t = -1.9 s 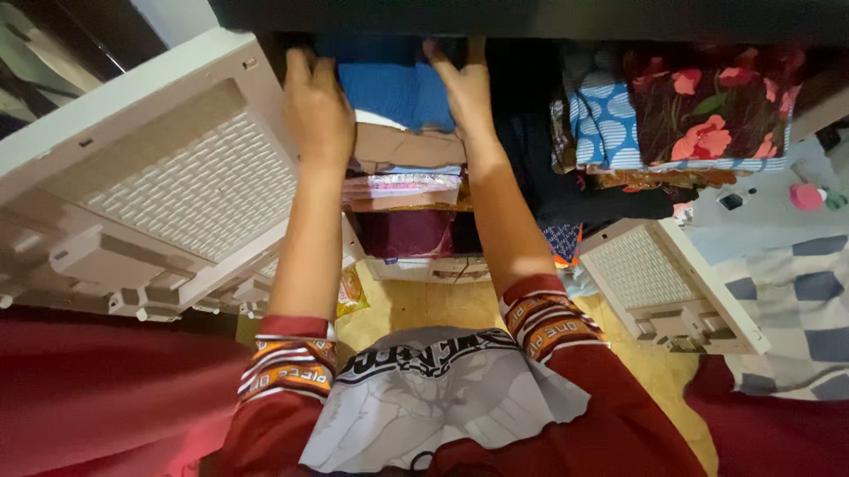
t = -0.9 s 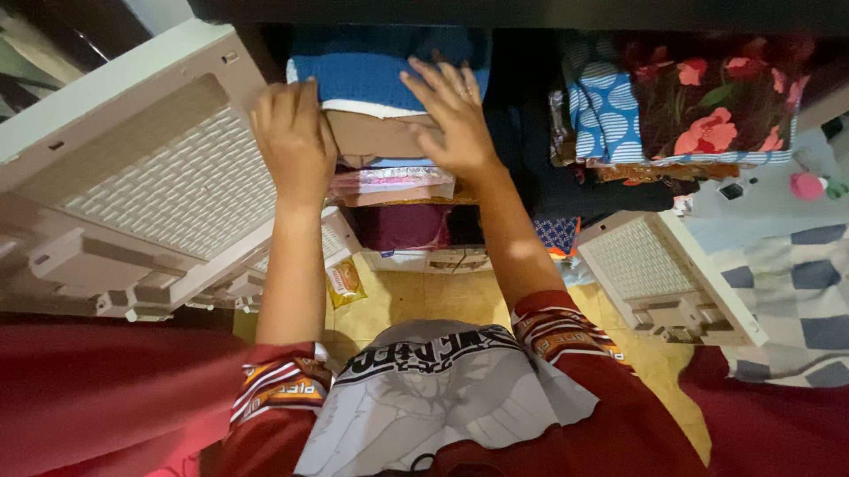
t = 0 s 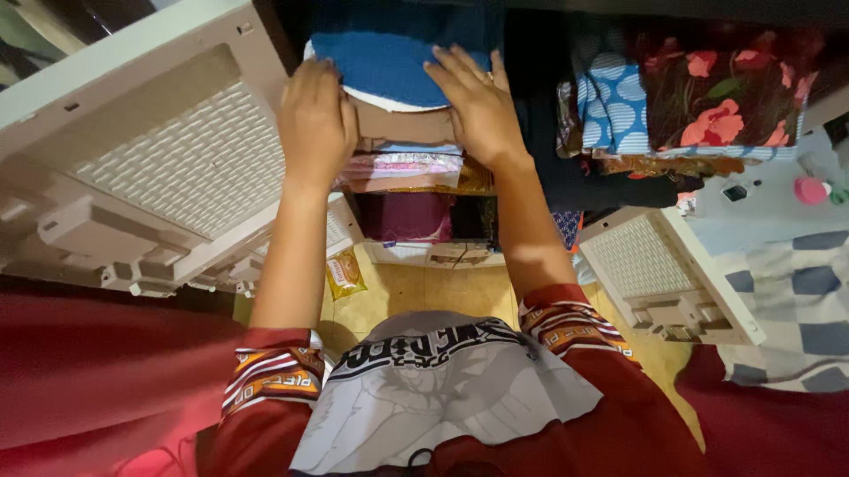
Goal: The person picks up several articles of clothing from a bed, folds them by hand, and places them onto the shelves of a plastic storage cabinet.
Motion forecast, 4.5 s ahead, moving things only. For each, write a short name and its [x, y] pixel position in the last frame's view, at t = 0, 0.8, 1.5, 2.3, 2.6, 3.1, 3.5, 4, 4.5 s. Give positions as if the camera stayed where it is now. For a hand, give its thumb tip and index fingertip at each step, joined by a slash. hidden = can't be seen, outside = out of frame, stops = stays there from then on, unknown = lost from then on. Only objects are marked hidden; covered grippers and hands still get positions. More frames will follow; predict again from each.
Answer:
left hand: [338, 92]/[337, 69] [371, 127]/[353, 66] [528, 209]/[541, 174] [832, 474]/outside outside outside outside outside outside
right hand: [456, 100]/[432, 61] [449, 105]/[416, 52] [551, 209]/[587, 173] outside outside outside outside outside outside

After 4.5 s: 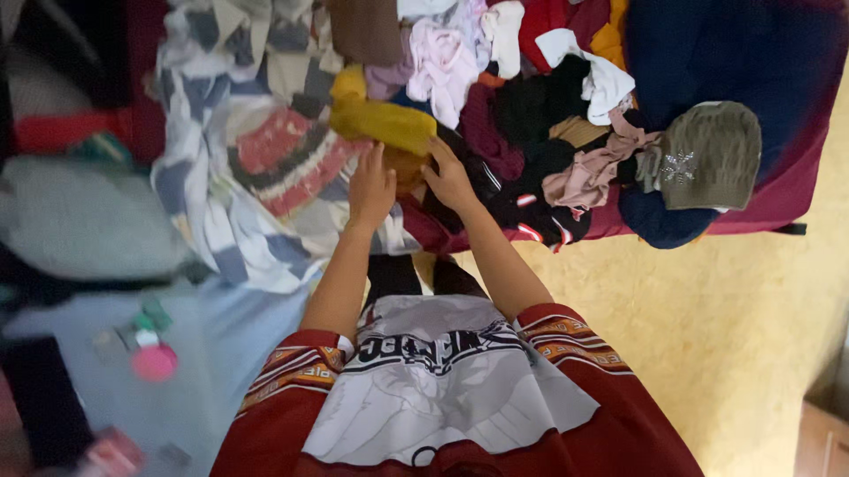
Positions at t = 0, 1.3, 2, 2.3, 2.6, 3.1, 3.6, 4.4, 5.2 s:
mauve knit hat: [386, 77] [489, 118] [563, 326] [585, 386] [661, 426] outside outside [790, 447] outside
left hand: [392, 170]/[379, 143] [452, 117]/[462, 93] [576, 336]/[624, 299] [629, 403]/[645, 378] [711, 433]/[710, 406] outside outside [788, 407]/[797, 400] outside/[481, 466]
right hand: [426, 167]/[428, 140] [504, 151]/[520, 121] [590, 318]/[584, 294] [609, 396]/[613, 358] [591, 465]/[640, 428] outside outside outside outside/[561, 470]

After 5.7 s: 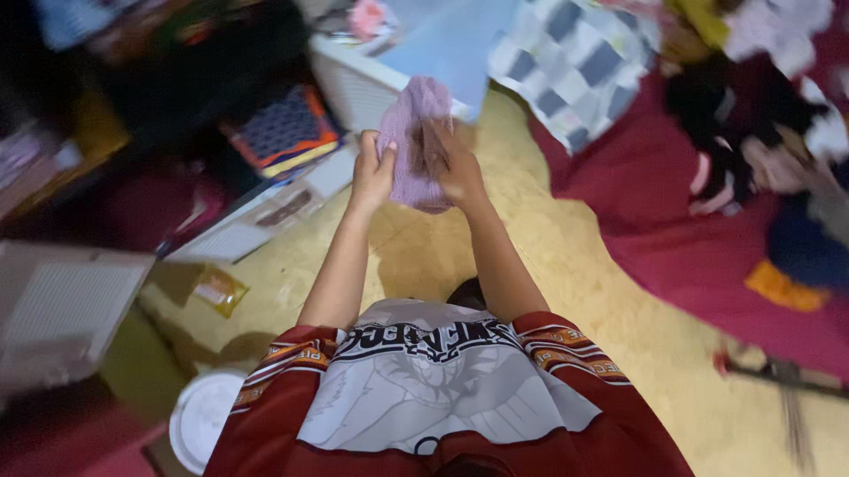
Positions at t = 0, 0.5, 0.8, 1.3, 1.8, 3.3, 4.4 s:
mauve knit hat: [417, 143] [176, 146] [112, 144] outside outside outside outside
left hand: [393, 145]/[383, 137] [216, 185]/[207, 165] [170, 176]/[141, 152] outside outside outside outside
right hand: [437, 160]/[435, 121] [226, 167]/[214, 136] [167, 153]/[154, 134] [49, 118]/[36, 98] outside outside outside

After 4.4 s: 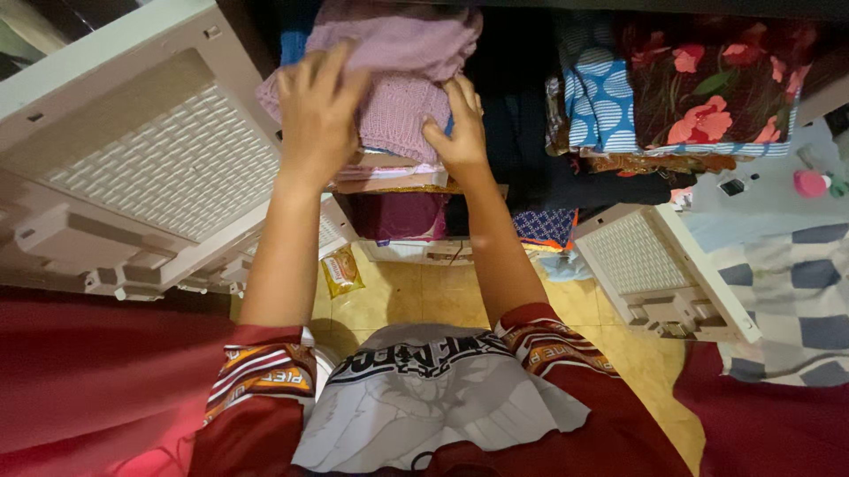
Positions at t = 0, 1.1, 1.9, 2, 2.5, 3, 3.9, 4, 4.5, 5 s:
mauve knit hat: [391, 80] [367, 77] [381, 76] [382, 78] [373, 82] [370, 81] [369, 77] [369, 77] [369, 77] hidden
left hand: [345, 102]/[361, 64] [349, 100]/[300, 29] [352, 80]/[327, 45] [359, 91]/[340, 64] [329, 128]/[321, 91] [306, 95]/[307, 71] [358, 174]/[351, 144] [383, 186]/[383, 160] [516, 264]/[532, 235] [664, 419]/[702, 401]
right hand: [427, 122]/[444, 76] [361, 81]/[379, 18] [408, 86]/[422, 38] [410, 87]/[422, 41] [413, 141]/[417, 80] [438, 136]/[414, 80] [449, 160]/[458, 113] [454, 175]/[458, 137] [558, 272]/[562, 253] [713, 448]/[733, 434]

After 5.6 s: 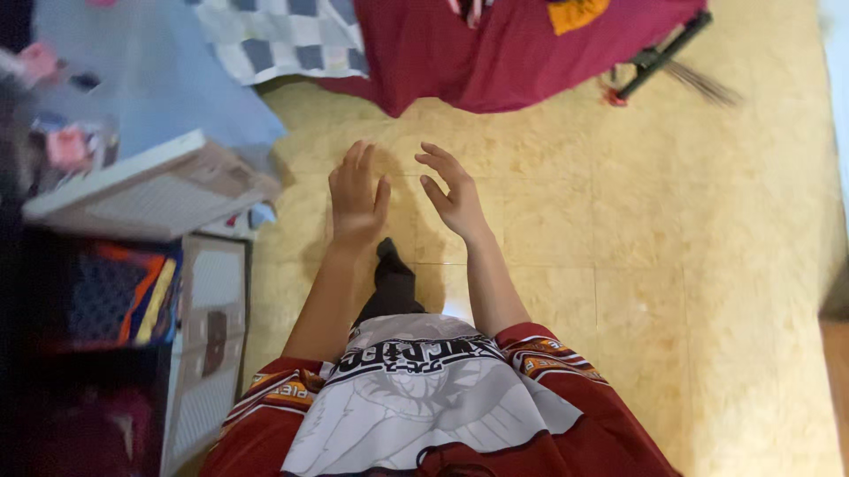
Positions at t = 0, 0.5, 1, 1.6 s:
left hand: [385, 179]/[371, 144] [430, 51]/[423, 13] outside outside
right hand: [422, 178]/[419, 156] [467, 60]/[467, 38] outside outside

